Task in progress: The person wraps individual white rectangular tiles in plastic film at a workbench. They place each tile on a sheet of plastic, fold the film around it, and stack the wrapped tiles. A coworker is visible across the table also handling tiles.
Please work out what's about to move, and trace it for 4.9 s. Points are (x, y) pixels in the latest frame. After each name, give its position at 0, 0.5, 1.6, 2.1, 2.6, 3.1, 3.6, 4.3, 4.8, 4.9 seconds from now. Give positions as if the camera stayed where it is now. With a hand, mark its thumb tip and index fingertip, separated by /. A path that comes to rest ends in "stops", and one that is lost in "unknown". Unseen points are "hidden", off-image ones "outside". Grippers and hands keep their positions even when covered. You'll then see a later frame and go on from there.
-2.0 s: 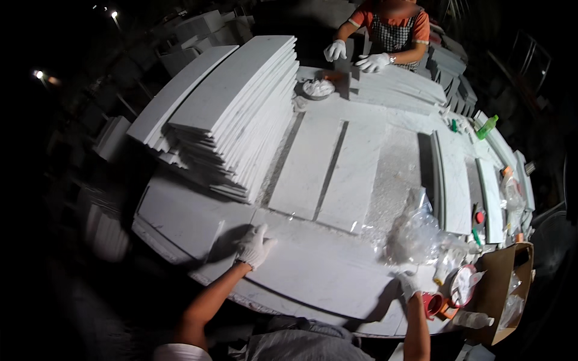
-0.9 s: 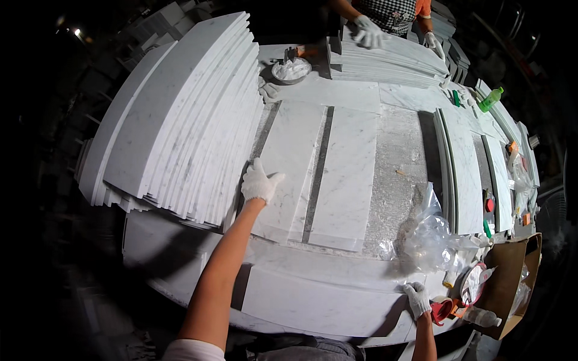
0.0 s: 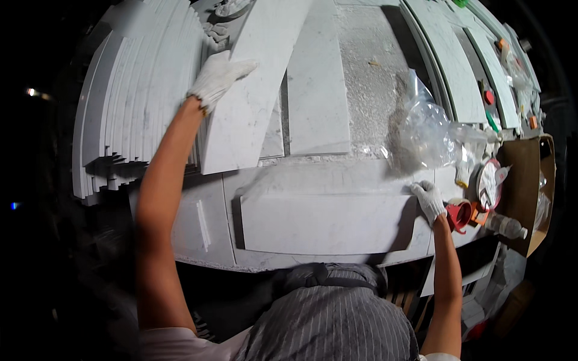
white marble tile: (253, 83) (355, 237) (338, 218) (321, 226) (326, 221) (327, 214) (325, 223) (325, 218) (320, 224) (320, 224)
clear plastic film sheet: (330, 179) (330, 179) (330, 179) (330, 179) (348, 187) (325, 204) stops
left hand: (254, 64)/(248, 68) (297, 242)/(293, 223) (332, 237)/(337, 216) (365, 251)/(381, 238) (306, 228)/(288, 210) (252, 226)/(238, 217) (255, 225)/(241, 217) (256, 224)/(240, 215) (260, 183)/(251, 176) (255, 179)/(254, 178)
right hand: (413, 186)/(412, 189) (405, 184)/(405, 184) (404, 184)/(405, 185) (403, 180)/(405, 182) (405, 178)/(409, 181) (406, 176)/(407, 178) (410, 173)/(408, 176) (410, 176)/(407, 179) (403, 179)/(409, 172) (406, 180)/(413, 167)

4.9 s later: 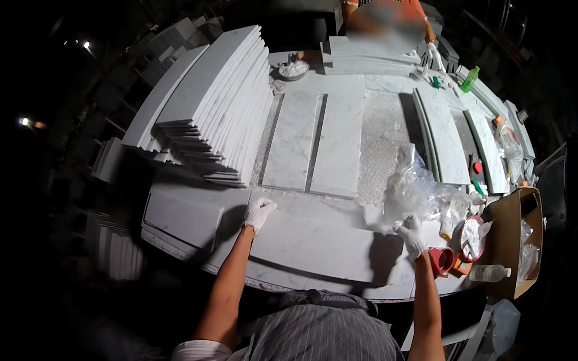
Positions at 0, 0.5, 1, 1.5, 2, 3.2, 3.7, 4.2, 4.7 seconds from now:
clear plastic film sheet: (330, 217) (330, 229) (332, 236) (325, 252) (330, 251) (319, 247) stops
left hand: (275, 206)/(273, 206) (263, 215)/(247, 196) (280, 210)/(278, 194) (261, 245)/(263, 239) (367, 287)/(382, 272) (282, 219)/(271, 205) (312, 161)/(305, 154) (306, 160)/(297, 149) (287, 152)/(267, 141)
right hand: (396, 225)/(402, 217) (407, 238)/(408, 231) (408, 248)/(408, 242) (391, 277)/(392, 274) (396, 285)/(399, 280) (381, 256)/(392, 242) stops

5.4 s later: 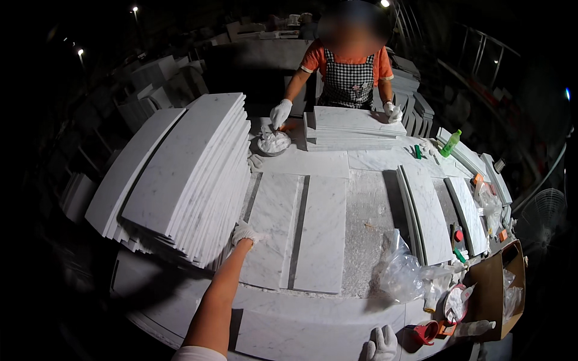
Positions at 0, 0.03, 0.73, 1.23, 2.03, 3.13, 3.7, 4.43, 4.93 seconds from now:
white marble tile: (271, 230) (270, 230) (277, 221) (310, 222) (321, 334) (311, 334) (310, 332) (307, 330) (305, 334)
left hand: (265, 237)/(238, 222) (265, 237)/(238, 223) (277, 224)/(264, 217) (287, 246)/(277, 235) (304, 351)/(317, 347) (241, 319)/(228, 308) (239, 320)/(239, 316) (227, 310)/(223, 309) (310, 337)/(312, 329)
right hand: (369, 340)/(376, 326) (369, 340)/(376, 326) (369, 341)/(376, 326) (373, 341)/(378, 330) (379, 346)/(381, 337) (388, 338)/(385, 333) (371, 340)/(383, 334) (371, 340)/(383, 334) outside

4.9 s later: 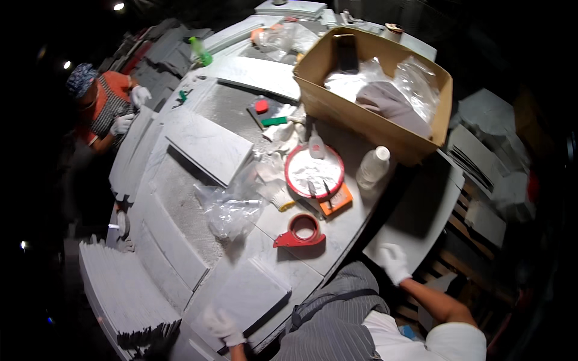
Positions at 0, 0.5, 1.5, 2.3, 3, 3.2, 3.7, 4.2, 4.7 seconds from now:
flat white and brown cardboard box: (417, 217) (417, 212) (414, 224) (199, 343) (214, 350) (204, 349) (191, 337) (201, 326) (193, 331)
left hand: (222, 312)/(213, 308) (378, 246)/(376, 236) (396, 279)/(404, 247) outside/(210, 360) (252, 342)/(246, 344) (239, 342)/(233, 345) (198, 333)/(195, 332) (213, 334)/(204, 330) (199, 355)/(181, 350)
right hand: (382, 253)/(383, 249) (412, 253)/(418, 257) (404, 228)/(424, 211) (252, 331)/(235, 323) (219, 326)/(201, 322) (217, 326)/(199, 321) (207, 323)/(187, 317) (215, 324)/(210, 319) (206, 329)/(209, 322)

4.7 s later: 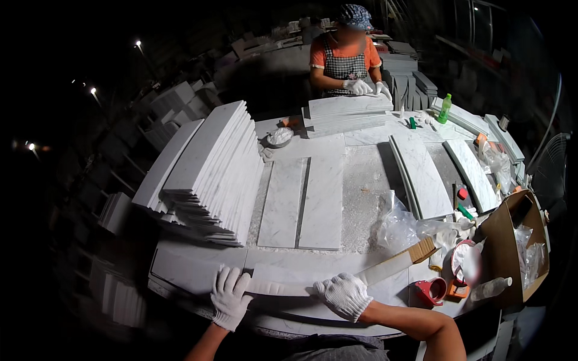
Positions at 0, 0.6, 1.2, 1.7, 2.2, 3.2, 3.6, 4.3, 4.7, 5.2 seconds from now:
flat white and brown cardboard box: (327, 287) (335, 277) (331, 284) (317, 268) (322, 261) (317, 282) (325, 282) (340, 282) (329, 292) (335, 218)
left hand: (251, 295)/(246, 277) (307, 286)/(308, 277) (294, 297)/(292, 282) (295, 279)/(292, 259) (309, 265)/(319, 257) (268, 298)/(270, 267) (289, 287)/(277, 273) (319, 288)/(316, 272) (298, 293)/(302, 277) (302, 236)/(305, 221)
right hand: (317, 292)/(324, 290) (331, 293)/(328, 274) (380, 287)/(384, 267) (380, 271)/(373, 251) (372, 278)/(367, 259) (351, 285)/(349, 274) (350, 280)/(356, 276) (411, 295)/(410, 270) (403, 292)/(403, 282) (395, 251)/(395, 232)

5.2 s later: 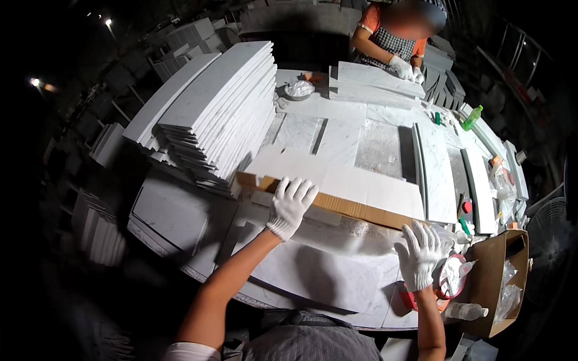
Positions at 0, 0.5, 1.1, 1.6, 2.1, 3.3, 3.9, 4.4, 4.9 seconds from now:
white marble tile: (305, 273) (298, 268) (298, 276) (301, 303) (298, 305) (309, 263) (313, 257) stops
stack of film-wrapped white tiles: (305, 276) (298, 271) (298, 278) (301, 303) (298, 304) (309, 271) (313, 266) stops
left hand: (302, 205)/(310, 190) (253, 219)/(251, 220) (254, 234)/(247, 241) (232, 285)/(232, 287) (232, 296)/(239, 297) (244, 258)/(243, 273) (240, 247)/(243, 244) (241, 235)/(245, 237) (236, 228)/(243, 226)
right hand: (398, 248)/(405, 228) (371, 288)/(378, 287) (377, 282)/(380, 284) (370, 287)/(377, 287) (366, 290)/(374, 288) (371, 285)/(371, 285) (386, 279)/(388, 289) (394, 281)/(394, 271) (402, 275)/(398, 259)

